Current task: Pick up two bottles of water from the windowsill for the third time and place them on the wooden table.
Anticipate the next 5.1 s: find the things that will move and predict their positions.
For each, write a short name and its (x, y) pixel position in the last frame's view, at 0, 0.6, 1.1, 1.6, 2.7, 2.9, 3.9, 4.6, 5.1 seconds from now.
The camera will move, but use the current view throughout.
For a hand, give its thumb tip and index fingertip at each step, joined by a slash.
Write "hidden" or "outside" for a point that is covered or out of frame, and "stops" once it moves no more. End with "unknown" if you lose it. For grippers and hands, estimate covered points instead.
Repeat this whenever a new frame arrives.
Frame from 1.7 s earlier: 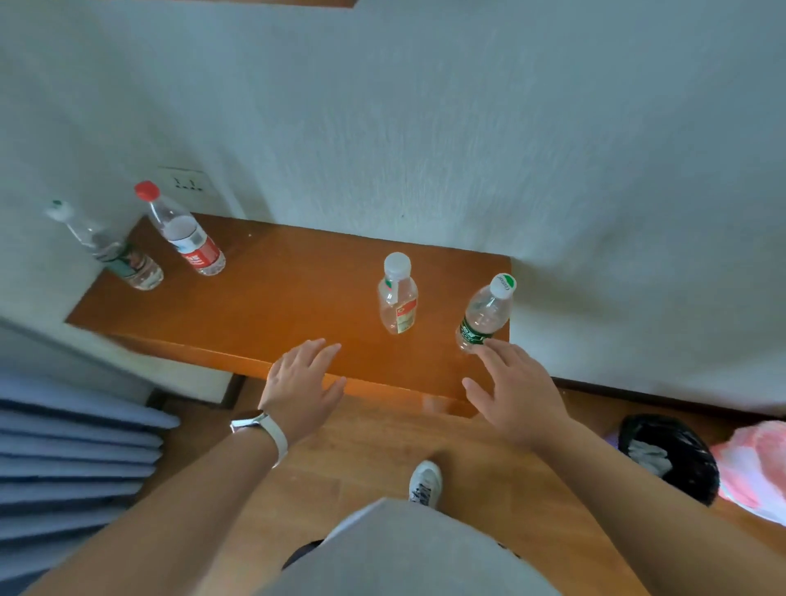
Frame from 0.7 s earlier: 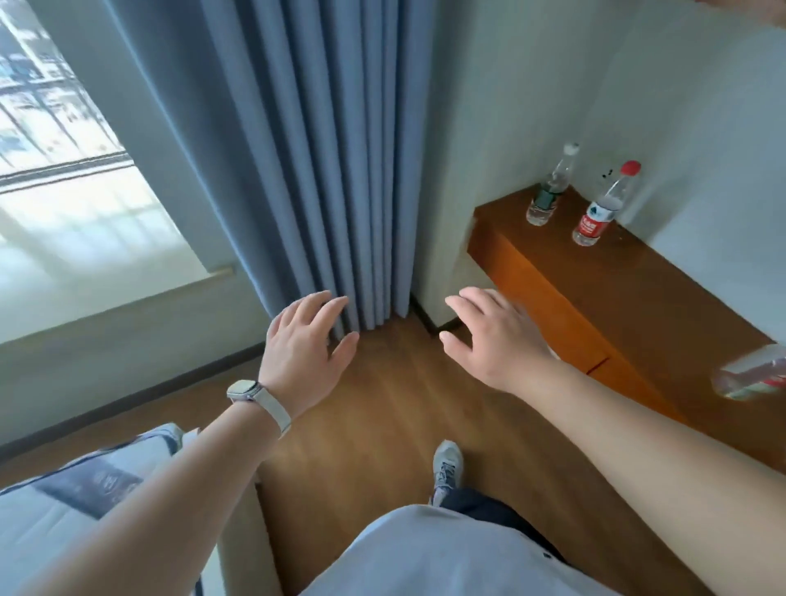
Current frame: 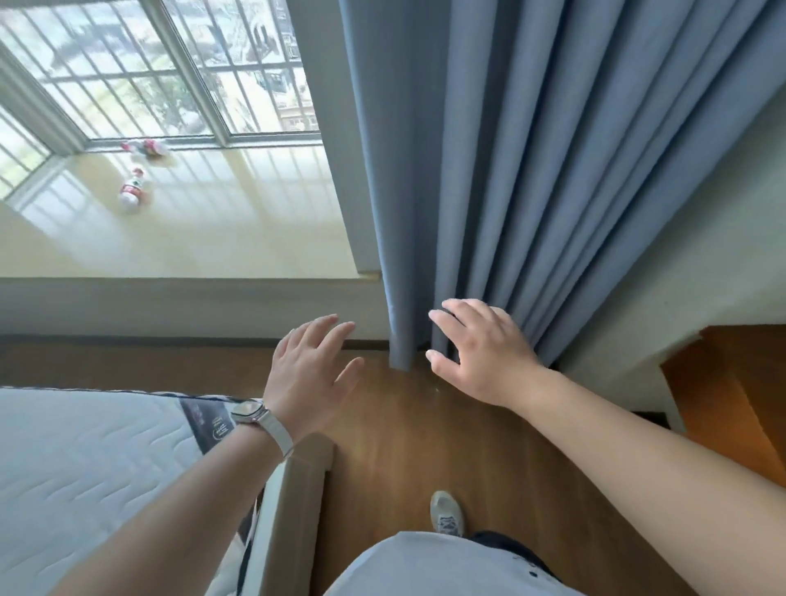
left hand: (356, 359)/(348, 328) (283, 301)/(268, 284) (193, 252)/(187, 242) (97, 228)/(93, 223) (41, 155)/(32, 163) (17, 154)/(6, 161) outside outside outside
right hand: (433, 354)/(443, 325) (346, 273)/(347, 255) (240, 221)/(239, 200) (147, 198)/(144, 181) (88, 143)/(85, 137) (70, 141)/(67, 135) outside outside outside/(14, 126)

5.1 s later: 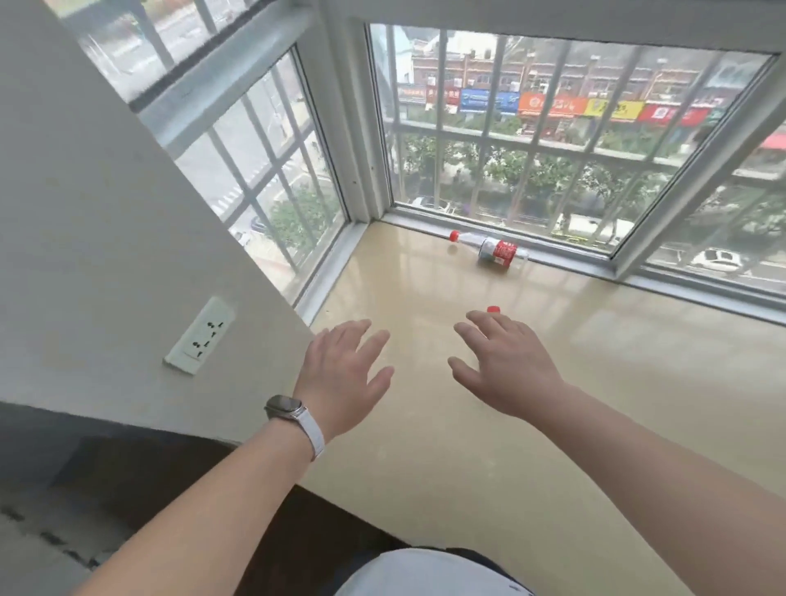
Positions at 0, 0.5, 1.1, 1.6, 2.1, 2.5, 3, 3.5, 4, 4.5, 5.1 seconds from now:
red-capped water bottle: (494, 312) (494, 312) (495, 350) (473, 324) (436, 290) (433, 283) (426, 278) (417, 269) (409, 253) (411, 291) (555, 421)
red-capped water bottle: (490, 248) (490, 248) (490, 248) (490, 248) (485, 248) (485, 252) (476, 251) (483, 250) (496, 247) (517, 328) outside
left hand: (386, 370)/(379, 347) (452, 350)/(450, 329) (510, 352)/(479, 347) (483, 325)/(469, 321) (444, 287)/(432, 285) (440, 282)/(430, 279) (435, 279)/(422, 272) (427, 274)/(411, 261) (414, 264)/(399, 235) (401, 329)/(401, 276) (539, 489)/(563, 418)
right hand: (454, 362)/(460, 331) (509, 367)/(525, 347) (521, 340)/(536, 329) (502, 297)/(514, 284) (479, 260)/(489, 240) (485, 262)/(491, 242) (465, 262)/(479, 245) (467, 260)/(488, 242) (468, 267)/(497, 237) (456, 352)/(515, 316) outside

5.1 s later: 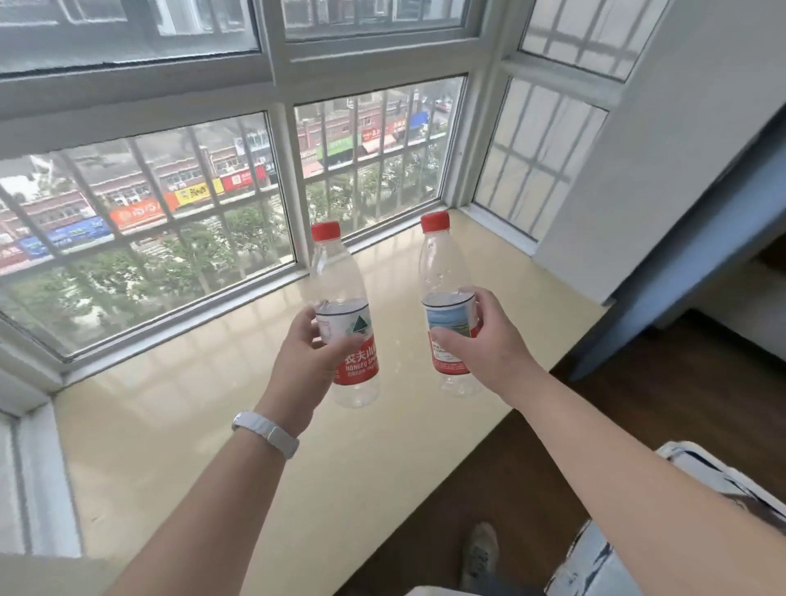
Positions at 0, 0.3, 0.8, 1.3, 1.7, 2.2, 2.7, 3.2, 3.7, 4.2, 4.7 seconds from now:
red-capped water bottle: (345, 317) (440, 293) (634, 264) outside (785, 259) outside outside outside outside outside outside
red-capped water bottle: (450, 306) (539, 299) (722, 296) outside outside outside outside outside outside outside outside
left hand: (367, 340)/(344, 306) (459, 315)/(437, 281) (645, 286)/(633, 257) outside/(780, 275) outside/(785, 257) outside outside outside outside outside outside
right hand: (435, 332)/(451, 296) (522, 318)/(539, 289) (698, 308)/(723, 288) outside outside outside outside outside outside outside outside

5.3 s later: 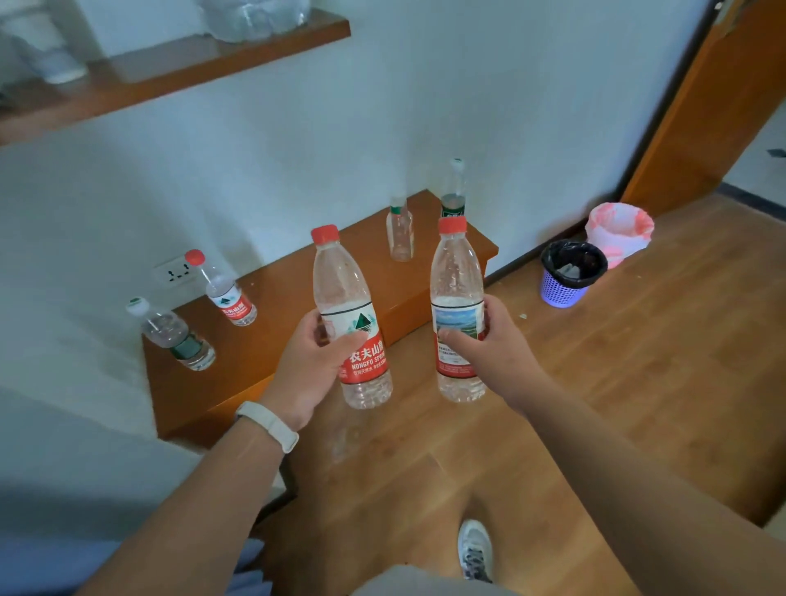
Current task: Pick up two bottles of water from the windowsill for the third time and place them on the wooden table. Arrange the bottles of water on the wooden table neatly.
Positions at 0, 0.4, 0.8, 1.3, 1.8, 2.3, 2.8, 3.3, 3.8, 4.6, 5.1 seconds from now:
red-capped water bottle: (350, 320) (355, 273) (307, 247) (279, 233) stops
red-capped water bottle: (458, 312) (464, 265) (387, 230) (335, 210) (321, 205) (312, 212) stops
left hand: (364, 327)/(344, 307) (370, 275)/(348, 262) (315, 247)/(300, 238) (287, 236)/(274, 230) (290, 230)/(270, 225) (290, 238)/(270, 231) (286, 238)/(264, 230) (287, 235)/(260, 232) (293, 244)/(278, 228) (357, 239)/(357, 225) (392, 215)/(379, 204)
right hand: (439, 328)/(459, 296) (449, 280)/(463, 254) (375, 244)/(389, 223) (326, 221)/(341, 203) (313, 219)/(326, 200) (307, 227)/(315, 206) (304, 231)/(313, 209) (303, 232)/(313, 211) (319, 231)/(325, 214) (391, 242)/(397, 228) (449, 208)/(453, 204)

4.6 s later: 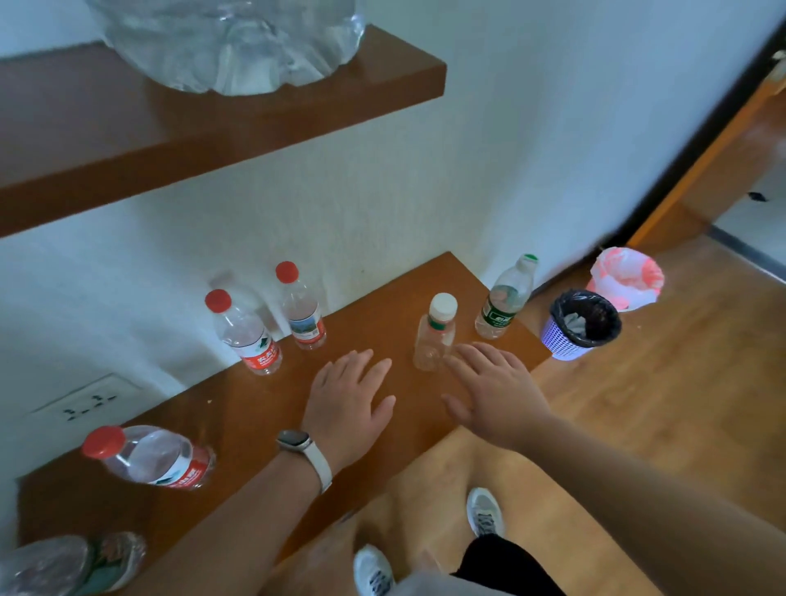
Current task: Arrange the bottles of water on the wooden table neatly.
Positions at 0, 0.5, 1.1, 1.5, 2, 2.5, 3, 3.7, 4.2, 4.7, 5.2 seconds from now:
small white-capped clear bottle: (435, 333) (435, 333) (435, 333) (437, 333) (424, 322) (367, 302) (351, 286) stops
green-label water bottle: (506, 299) (506, 299) (506, 299) (502, 299) (481, 288) (426, 276) (391, 267) (383, 266) stops
left hand: (391, 392)/(385, 357) (440, 344)/(416, 316) (467, 327)/(424, 313) (458, 326)/(422, 316) (440, 307)/(418, 299) (378, 278)/(365, 286) (365, 269)/(348, 269) (371, 264)/(341, 265) (381, 267)/(340, 278) (378, 322)/(342, 315) (333, 440)/(280, 434)
right hand: (445, 400)/(448, 365) (528, 341)/(523, 321) (530, 299)/(527, 269) (506, 300)/(505, 273) (484, 288)/(483, 265) (422, 268)/(423, 250) (387, 259)/(383, 243) (383, 268)/(381, 236) (409, 256)/(400, 237) (416, 288)/(388, 276) (365, 377)/(329, 356)

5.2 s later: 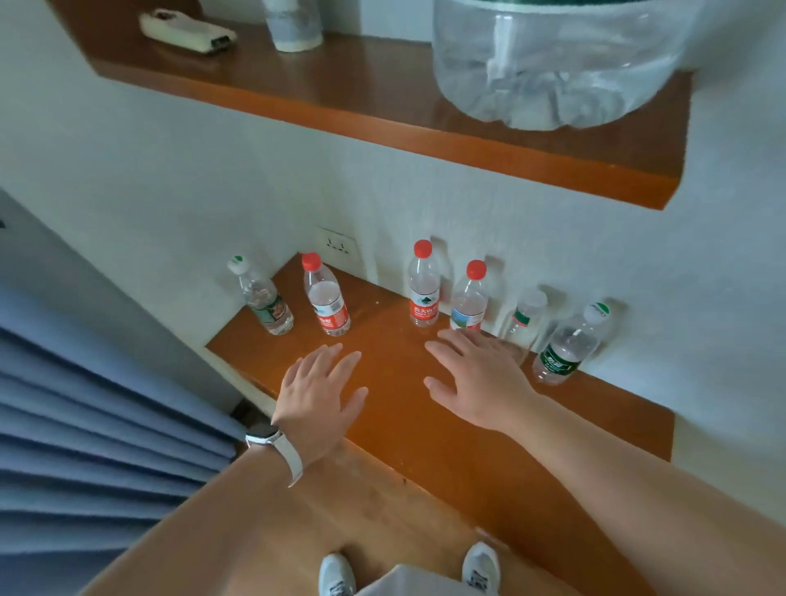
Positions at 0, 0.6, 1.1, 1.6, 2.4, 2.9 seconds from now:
water bottle with dark green label and white-green cap: (264, 299) (264, 299) (264, 299) (266, 297) (286, 287) (345, 265)
red-capped water bottle: (327, 297) (327, 297) (327, 297) (327, 296) (345, 294) (382, 280)
left hand: (368, 380)/(356, 343) (203, 381)/(205, 347) (217, 334)/(211, 306) (246, 285)/(227, 269) (282, 265)/(281, 257) (336, 242)/(337, 238)
right hand: (425, 376)/(429, 341) (270, 368)/(289, 333) (281, 329)/(302, 304) (304, 284)/(328, 266) (319, 277)/(335, 270) (358, 256)/(391, 248)

